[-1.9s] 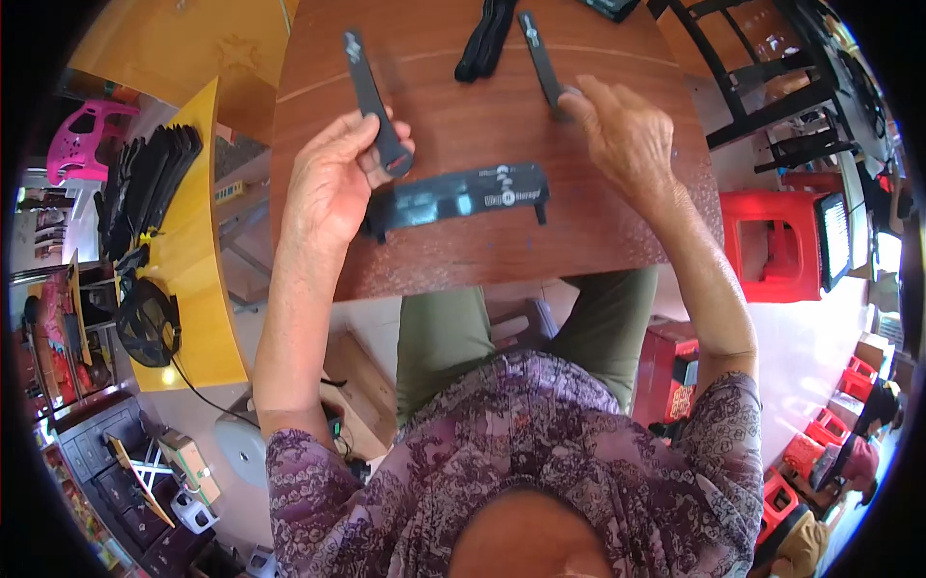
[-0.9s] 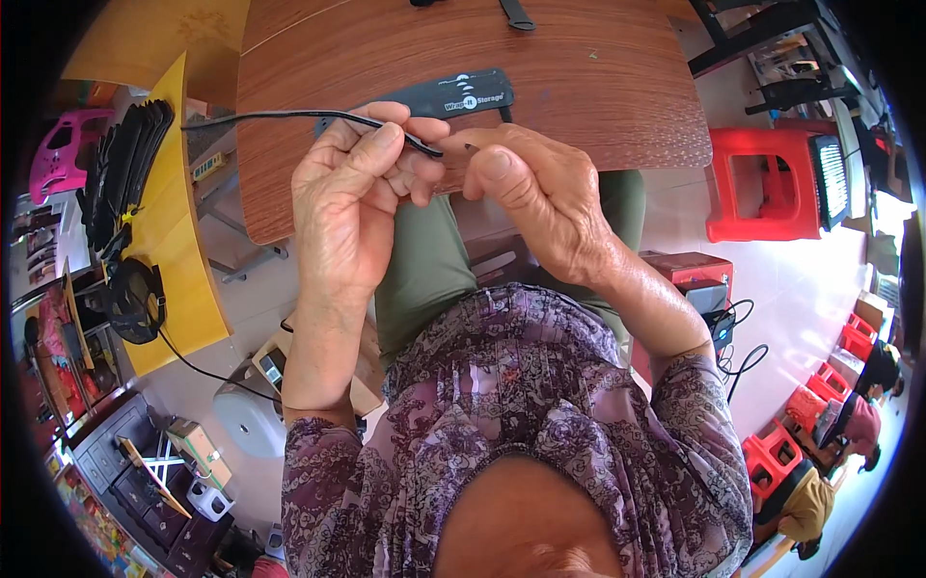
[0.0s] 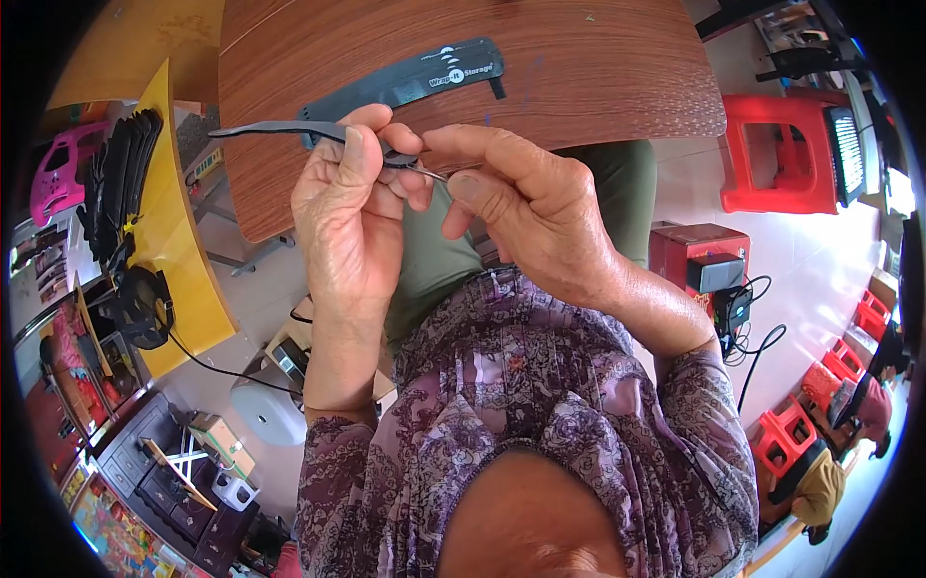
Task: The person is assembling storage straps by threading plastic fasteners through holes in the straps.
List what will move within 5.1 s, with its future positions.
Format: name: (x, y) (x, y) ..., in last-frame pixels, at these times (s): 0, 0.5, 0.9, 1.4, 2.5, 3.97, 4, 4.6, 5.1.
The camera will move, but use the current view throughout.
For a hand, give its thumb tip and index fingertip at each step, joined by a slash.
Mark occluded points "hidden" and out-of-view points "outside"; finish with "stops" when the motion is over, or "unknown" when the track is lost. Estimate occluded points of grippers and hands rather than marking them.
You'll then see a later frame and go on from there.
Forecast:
grey hook-and-loop strap with logo: (311, 126) (309, 122) (287, 128) (283, 132) (306, 113) (310, 154) (311, 158) (338, 117) (350, 129)
black hook-and-loop strap: (311, 131) (309, 126) (287, 133) (283, 136) (307, 118) hidden hidden (336, 122) (341, 134)
thin metal prying tool: (435, 175) (434, 173) (429, 174) (422, 162) (423, 166) (438, 178) (438, 179) (432, 177) (422, 184)
left hand: (349, 131)/(379, 112) (356, 129)/(380, 117) (369, 140)/(368, 121) (356, 125)/(367, 113) (386, 152)/(375, 119) (390, 163)/(390, 135) (391, 166)/(390, 137) (379, 160)/(385, 136) (401, 185)/(377, 165)
right hand: (459, 179)/(441, 148) (455, 177)/(435, 157) (453, 180)/(428, 152) (436, 175)/(401, 133) (446, 182)/(412, 144) (455, 185)/(429, 153) (456, 185)/(430, 153) (449, 186)/(418, 153) (436, 193)/(412, 169)

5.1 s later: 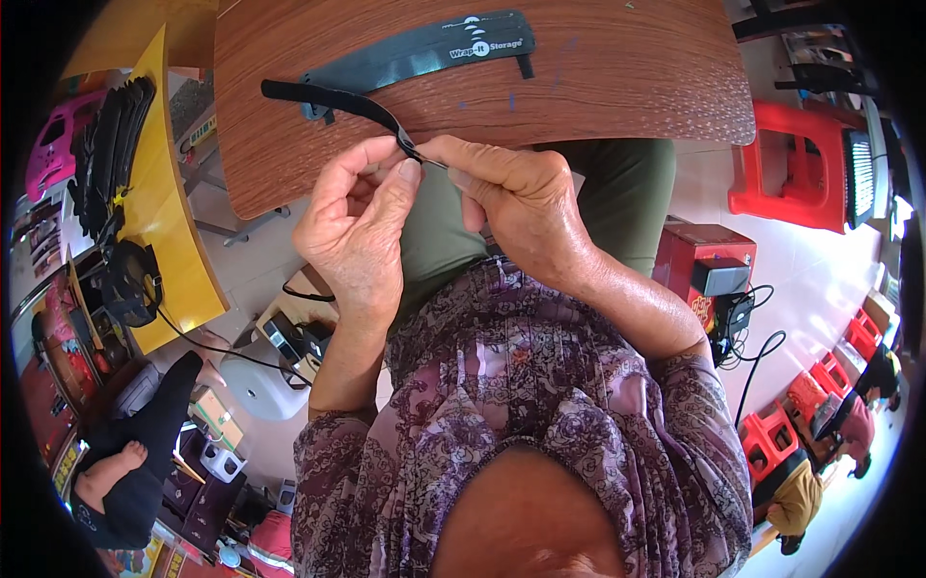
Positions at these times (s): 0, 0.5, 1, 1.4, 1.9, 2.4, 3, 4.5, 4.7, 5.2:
grey hook-and-loop strap with logo: (362, 98) (359, 99) (364, 99) (348, 107) (327, 118) (307, 130) (317, 131) hidden hidden hidden
black hook-and-loop strap: (350, 103) (350, 104) (356, 101) (334, 144) (297, 136) (300, 136) (314, 134) (293, 131) (291, 135) (276, 161)
thin metal prying tool: (438, 165) (429, 167) (431, 152) (426, 159) (434, 173) (437, 174) (433, 180) (430, 182) (437, 166) (437, 171)
left hand: (415, 164)/(390, 140) (411, 170)/(398, 146) (403, 171)/(386, 147) (381, 162)/(401, 163) (346, 148)/(360, 134) (357, 151)/(372, 131) (346, 144)/(377, 127) (377, 145)/(388, 135) (375, 143)/(381, 128) (395, 154)/(389, 141)
right hand: (454, 175)/(428, 147) (447, 177)/(422, 150) (426, 176)/(424, 169) (421, 183)/(415, 174) (457, 179)/(422, 121) (453, 186)/(425, 132) (462, 201)/(431, 159) (450, 188)/(423, 130) (453, 179)/(420, 120) (452, 181)/(416, 137)

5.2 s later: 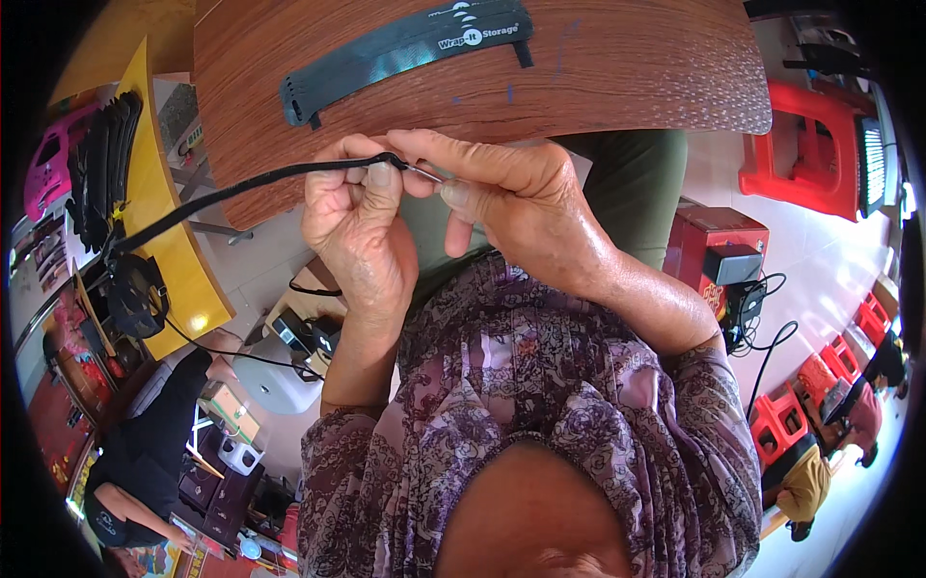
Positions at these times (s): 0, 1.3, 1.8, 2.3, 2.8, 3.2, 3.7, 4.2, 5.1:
black hook-and-loop strap: (258, 181) (293, 141) (316, 132) (320, 126) (320, 125) (321, 127) (321, 129) (332, 137) (304, 130)
left hand: (383, 161)/(376, 147) (386, 160)/(365, 132) (387, 175)/(374, 163) (381, 170)/(383, 160) (384, 171)/(386, 161) (382, 167)/(385, 160) (382, 169)/(388, 160) (406, 183)/(407, 180) (403, 195)/(400, 192)
right hand: (448, 185)/(405, 141) (447, 200)/(408, 165) (443, 195)/(407, 167) (449, 198)/(413, 169) (452, 194)/(413, 166) (448, 195)/(413, 161) (462, 198)/(411, 157) (435, 182)/(430, 181) (423, 188)/(420, 192)

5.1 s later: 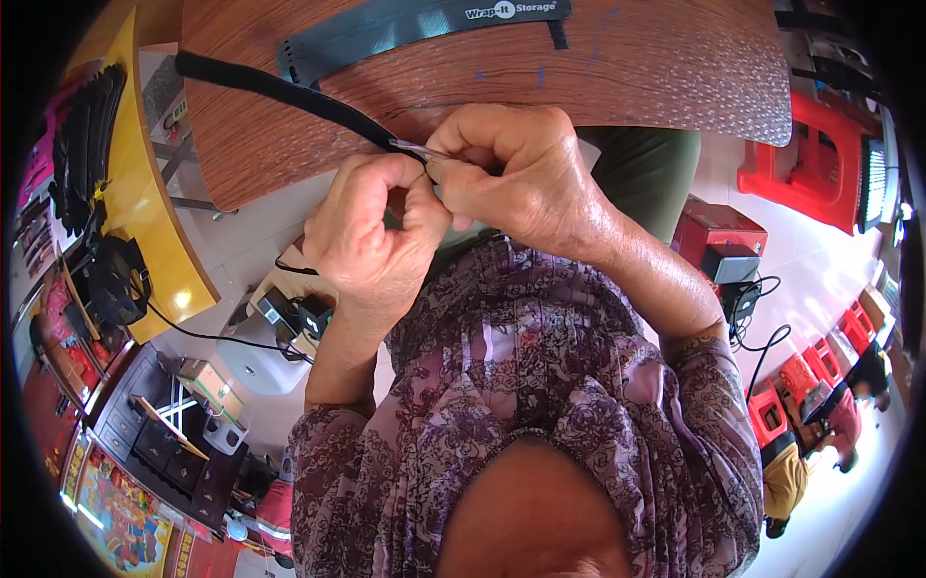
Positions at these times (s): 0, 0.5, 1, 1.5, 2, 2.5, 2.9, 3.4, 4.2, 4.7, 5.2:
grey hook-and-loop strap with logo: hidden hidden (355, 77) (348, 95) (315, 100) (316, 101) (365, 110) (366, 152) (369, 165) (363, 164) (416, 154)
black hook-and-loop strap: (304, 98) (345, 94) (351, 79) (345, 98) (312, 101) (313, 105) (362, 111) hidden hidden hidden hidden
thin metal prying tool: (428, 152) (447, 140) (438, 143) (441, 147) (428, 148) (447, 162) (442, 134) (476, 112) (492, 205) (458, 240) (500, 204)
left hand: (412, 176)/(411, 173) (410, 193)/(404, 185) (413, 169)/(408, 168) (400, 176)/(404, 175) (389, 182)/(393, 185) (382, 211)/(379, 215) (385, 191)/(401, 194) (372, 238)/(375, 250) (421, 279)/(399, 278) (408, 237)/(389, 248) (459, 268)/(439, 264)
right hand: (438, 170)/(433, 174) (445, 170)/(431, 177) (437, 168)/(429, 170) (434, 173)/(430, 174) (419, 180)/(418, 182) (424, 201)/(426, 210) (432, 183)/(433, 194) (457, 163)/(450, 176) (468, 299)/(474, 277) (458, 282)/(469, 268) (487, 266)/(503, 259)

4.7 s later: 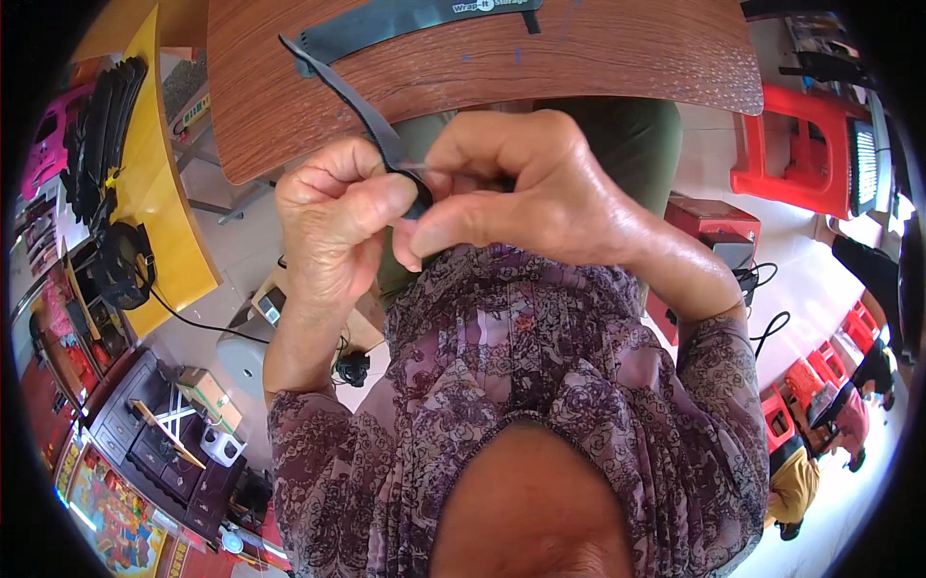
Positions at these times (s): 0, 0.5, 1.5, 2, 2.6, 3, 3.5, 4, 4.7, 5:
grey hook-and-loop strap with logo: (365, 110) (406, 104) (401, 85) (353, 129) (325, 138) (170, 42) outside outside stops
black hook-and-loop strap: hidden hidden hidden (347, 129) (565, 2) hidden hidden outside outside outside
thin metal prying tool: (441, 171) (479, 144) (421, 164) (570, 50) outside outside outside outside outside outside
left hand: (399, 175)/(382, 188) (445, 207)/(428, 210) (423, 205)/(373, 213) (449, 257)/(377, 256) (214, 258)/(217, 271) (119, 180)/(135, 188) outside outside outside outside
right hand: (441, 206)/(452, 199) (469, 201)/(484, 193) (439, 198)/(445, 188) (443, 259)/(453, 226) (686, 2)/(681, 23) (804, 14)/(796, 19) outside outside outside/(675, 18) outside/(700, 11)

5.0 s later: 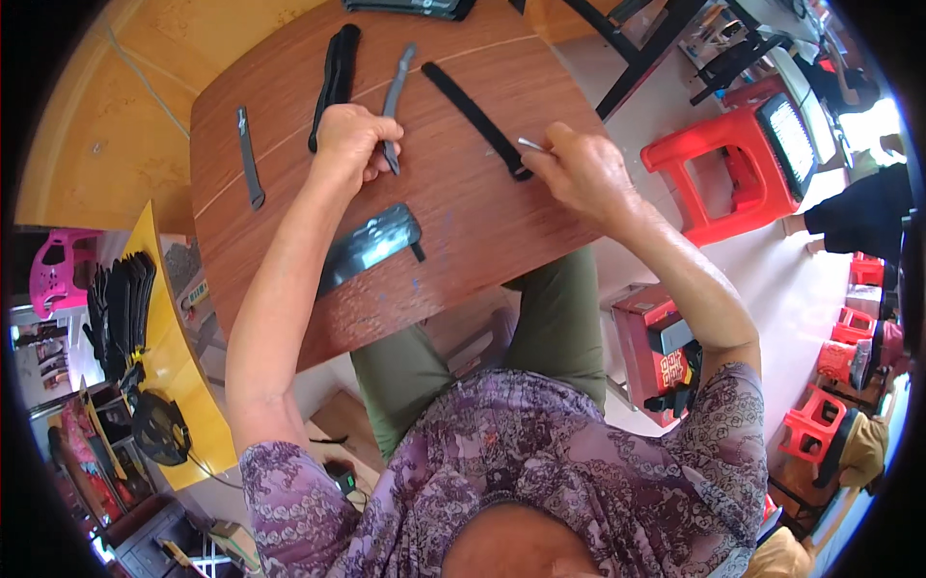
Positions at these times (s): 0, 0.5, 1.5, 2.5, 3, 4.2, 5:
grey strap with logo and black backing: (392, 104) (364, 194) (266, 332) (290, 334) (297, 325) (290, 328) (299, 306)
thin metal prying tool: (534, 146) (397, 287) (390, 350) (393, 351) (391, 340) hidden (393, 342)
left hand: (398, 132)/(386, 136) (370, 216)/(362, 235) (345, 357)/(348, 328) (331, 344)/(347, 329) (332, 344)/(346, 318) (345, 341)/(349, 321) (345, 322)/(364, 299)
right hand: (531, 157)/(555, 152) (396, 303)/(403, 291) (407, 363)/(397, 345) (440, 358)/(405, 332) (441, 343)/(399, 319) (428, 353)/(386, 317) (412, 349)/(377, 322)

